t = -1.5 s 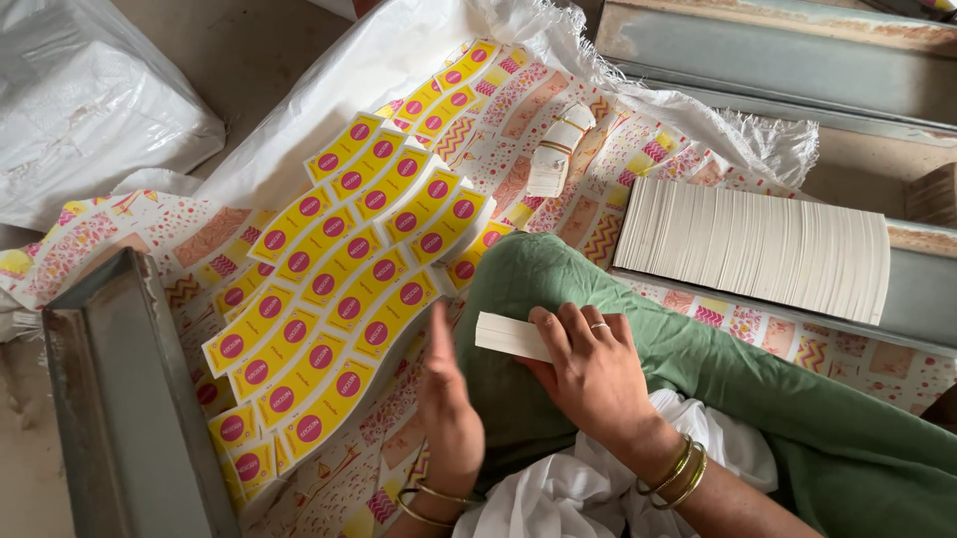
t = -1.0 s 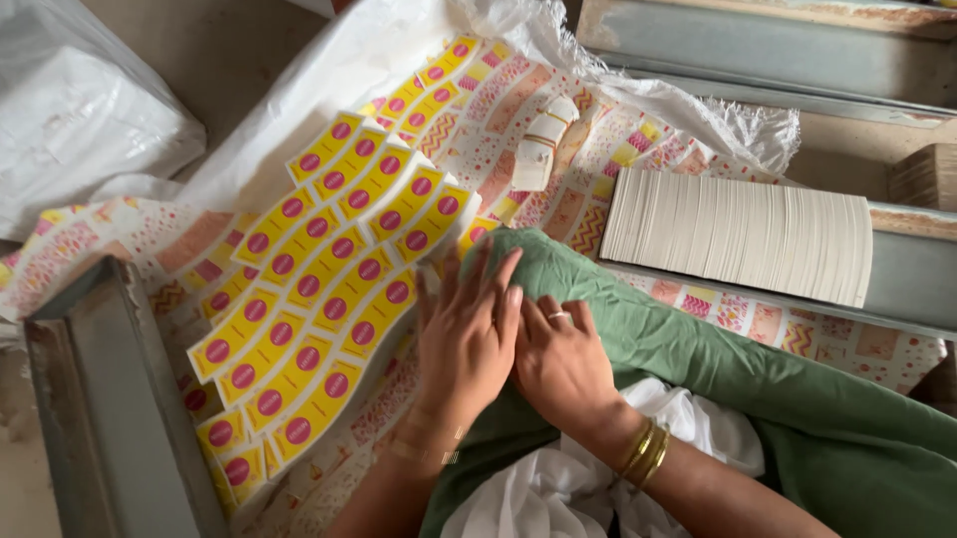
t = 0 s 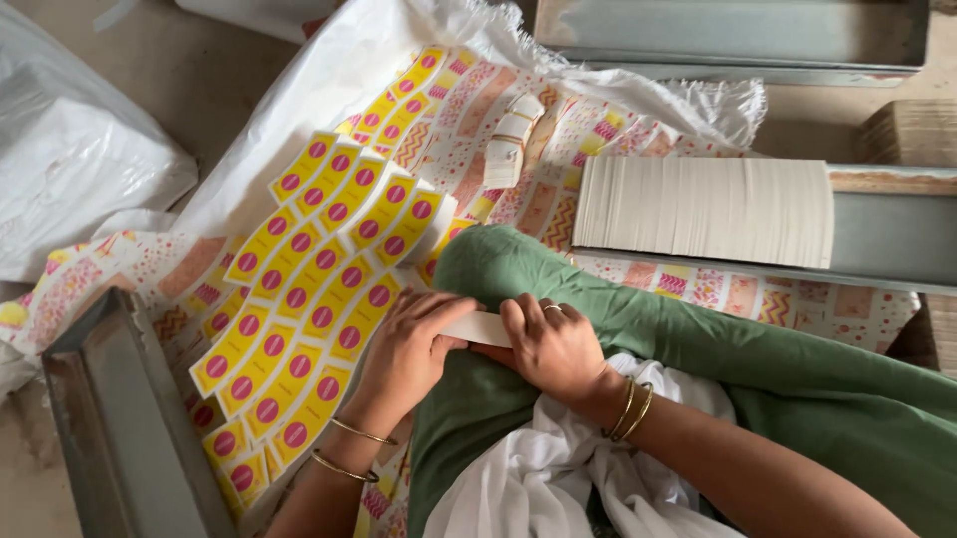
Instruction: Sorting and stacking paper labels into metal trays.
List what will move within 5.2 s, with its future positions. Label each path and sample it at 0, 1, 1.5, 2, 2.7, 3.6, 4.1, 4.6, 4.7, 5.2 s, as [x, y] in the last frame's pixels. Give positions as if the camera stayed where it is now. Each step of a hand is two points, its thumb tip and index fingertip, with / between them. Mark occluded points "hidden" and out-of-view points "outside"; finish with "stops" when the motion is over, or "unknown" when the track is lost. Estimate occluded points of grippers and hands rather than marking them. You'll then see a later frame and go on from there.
stack of paper labels with white edges: [486, 329] [840, 181] [849, 189] [854, 191] [833, 193] [841, 193] hidden hidden hidden hidden
left hand: [465, 340]/[469, 294] [824, 175]/[855, 114] [862, 247]/[859, 171] [881, 250]/[880, 176] [813, 190]/[807, 142] [822, 247]/[850, 186] [829, 237]/[824, 173] [339, 320]/[331, 308] [302, 334]/[290, 325] [361, 229]/[324, 193]
right hand: [487, 341]/[518, 313] [846, 186]/[861, 188] [882, 170]/[889, 176] [884, 166]/[855, 178] [833, 199]/[838, 164] [836, 199]/[837, 159] [847, 186]/[831, 188] unknown

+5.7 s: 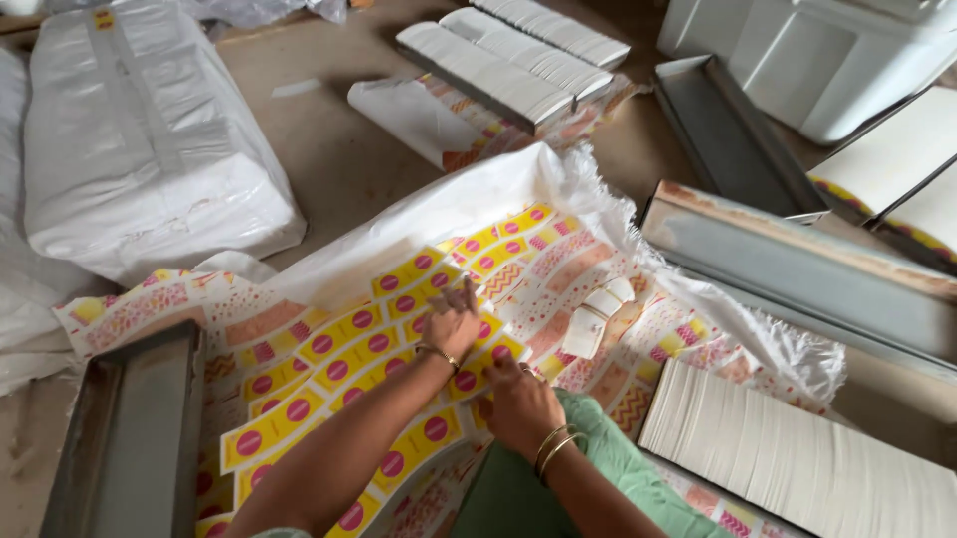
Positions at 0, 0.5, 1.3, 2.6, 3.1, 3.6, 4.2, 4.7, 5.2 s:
three-wide bunch of yellow and pink labels: [422, 291] [421, 281] [419, 284] [572, 481] [572, 524] [684, 535] outside [676, 528] [682, 519]
left hand: [465, 307]/[463, 281] [446, 307]/[443, 263] [388, 344]/[370, 311] [489, 437]/[502, 422] [562, 534]/[573, 493] outside/[629, 522] outside/[683, 528] outside/[677, 486] [673, 532]/[684, 486]
right hand: [481, 405]/[489, 371] [502, 322]/[493, 316] [419, 254]/[456, 259] [558, 454]/[574, 441] [616, 495]/[617, 491] [703, 522]/[702, 514] [746, 529]/[733, 516] [720, 506]/[692, 482] [716, 515]/[695, 500]

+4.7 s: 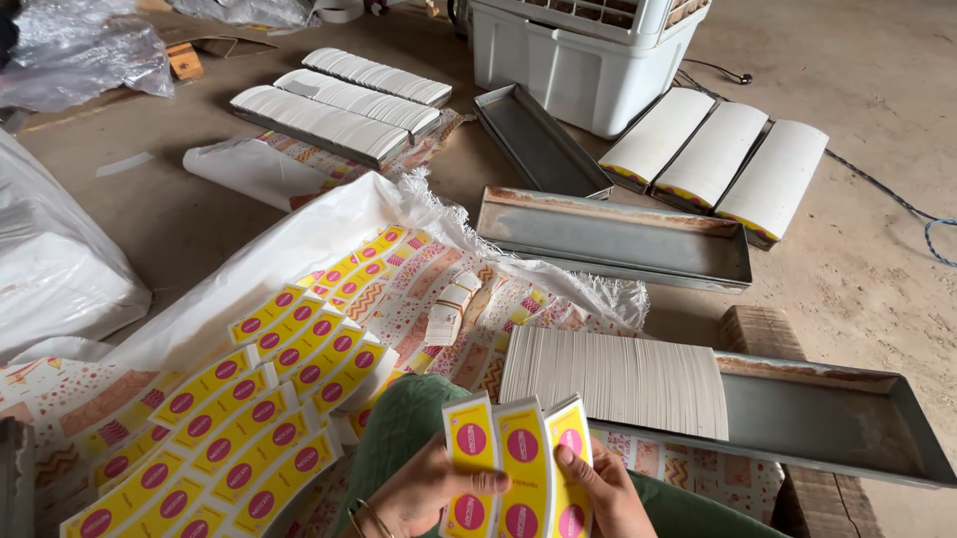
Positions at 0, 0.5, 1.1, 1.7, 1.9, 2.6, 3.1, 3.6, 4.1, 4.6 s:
three-wide bunch of yellow and pink labels: [520, 475] [534, 472] [534, 467] [533, 468] [530, 458] [421, 426] [551, 457] [546, 471] [424, 418] [535, 448]
left hand: [502, 486]/[517, 439] [507, 475]/[518, 436] [518, 466]/[516, 440] [514, 456]/[512, 433] [514, 457]/[513, 431] [437, 413]/[429, 387] [551, 437]/[534, 426] [530, 435]/[533, 431] [441, 392]/[434, 412] [531, 430]/[510, 397]
right hand: [566, 450]/[549, 440] [581, 466]/[567, 460] [586, 453]/[583, 448] [587, 441]/[579, 442] [580, 439]/[572, 446] [652, 423]/[632, 439] [556, 444]/[560, 442] [564, 452]/[557, 441] [606, 438]/[587, 442] [536, 462]/[531, 428]

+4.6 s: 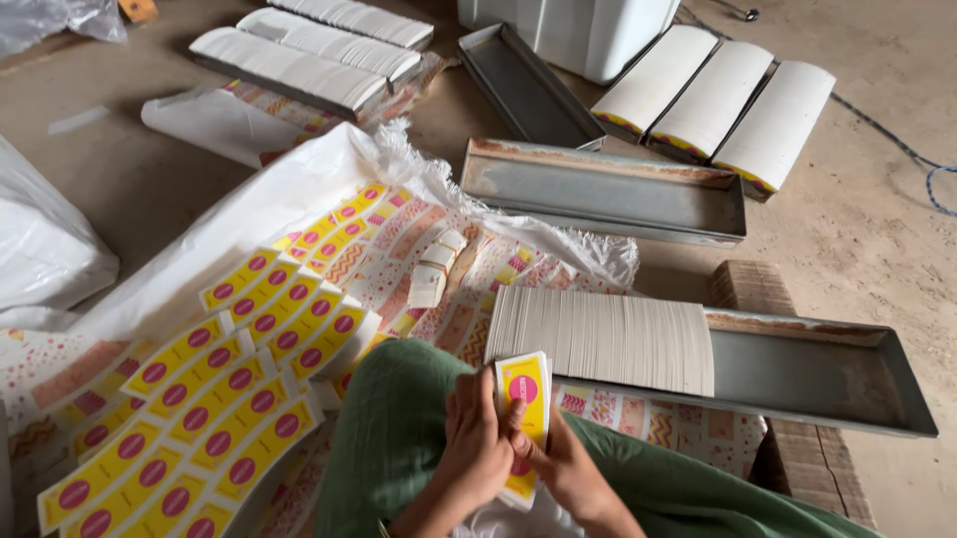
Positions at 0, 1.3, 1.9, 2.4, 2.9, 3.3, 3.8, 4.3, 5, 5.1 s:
three-wide bunch of yellow and pink labels: [522, 418] [391, 448] [425, 453] [393, 450] [399, 448] [419, 436] [746, 324] [739, 356] stops
left hand: [516, 402]/[496, 369] [299, 472]/[315, 422] [402, 403]/[395, 362] [290, 406]/[317, 376] [316, 462]/[342, 410] [394, 433]/[394, 407] [578, 340]/[583, 313] [599, 369]/[599, 356] [765, 419]/[759, 356] [753, 410]/[749, 346]
right hand: [523, 432]/[520, 399] [407, 471]/[412, 430] [532, 398]/[476, 374] [411, 473]/[409, 418] [412, 469]/[423, 431] [428, 463]/[435, 420] [734, 323]/[742, 340] [737, 351]/[751, 358] [752, 348]/[741, 345] [750, 345]/[740, 343]

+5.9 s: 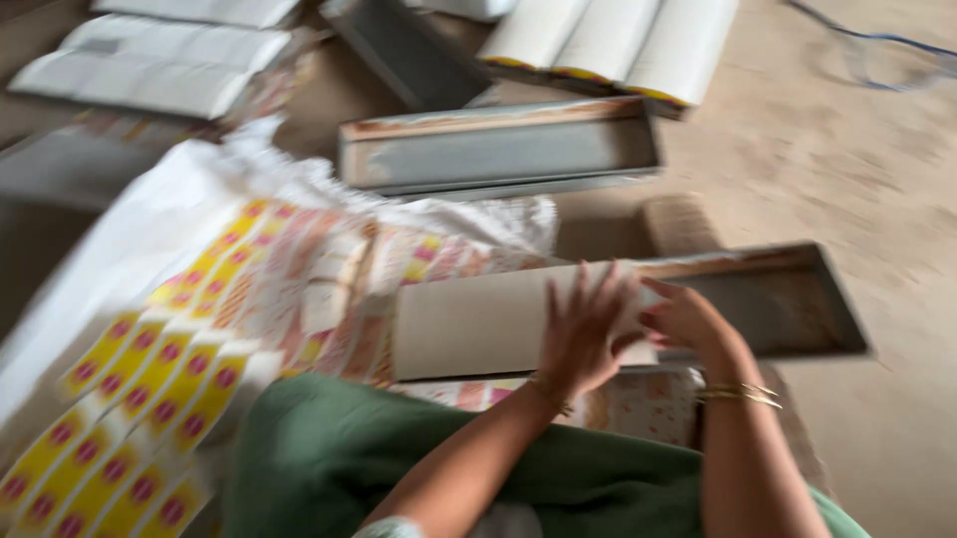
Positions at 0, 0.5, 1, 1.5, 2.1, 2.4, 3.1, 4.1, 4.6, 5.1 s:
two-wide bunch of yellow and pink labels: [52, 466] [52, 466] [52, 466] [52, 466] [63, 471] [40, 490] [2, 520] outside [9, 484] [12, 492]
left hand: [642, 329]/[618, 271] [416, 361]/[406, 331] [114, 443]/[71, 411] [111, 464]/[80, 413] [87, 478]/[71, 454] [73, 485]/[60, 460] [30, 509]/[25, 478] outside stops

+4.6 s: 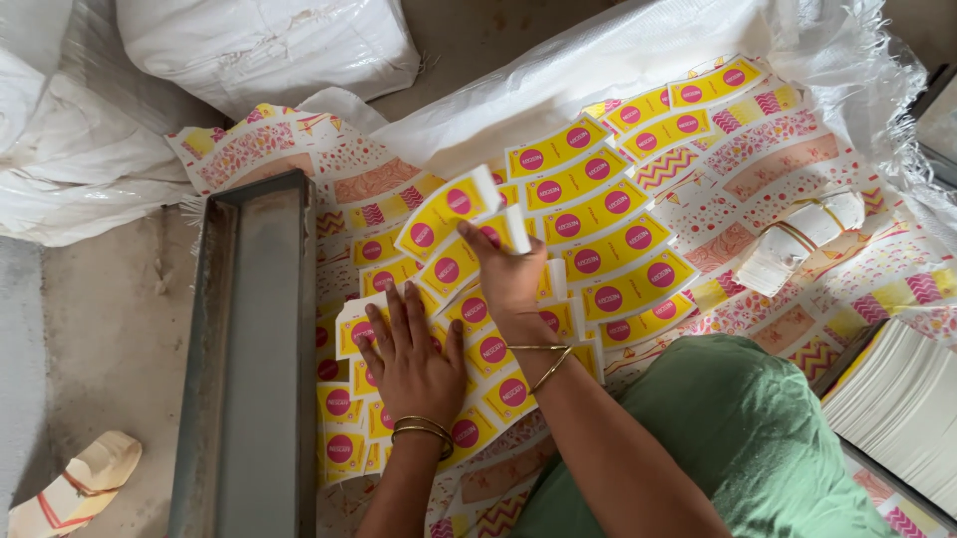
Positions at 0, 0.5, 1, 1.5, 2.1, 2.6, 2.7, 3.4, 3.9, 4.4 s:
two-wide bunch of yellow and pink labels: [456, 236] [441, 235] [582, 232] [728, 528] outside [797, 521] [774, 501] [719, 439] [751, 482] [746, 478]
left hand: [457, 323]/[404, 285] [457, 323]/[404, 286] [461, 329]/[409, 290] outside/[758, 522] outside outside outside [651, 441]/[666, 390] [788, 446]/[769, 396] [771, 426]/[756, 392]
right hand: [465, 226]/[475, 230] [466, 228]/[475, 226] [605, 227]/[615, 183] outside/[778, 533] outside outside outside [792, 515]/[802, 476] [798, 528]/[811, 471] outside/[853, 471]

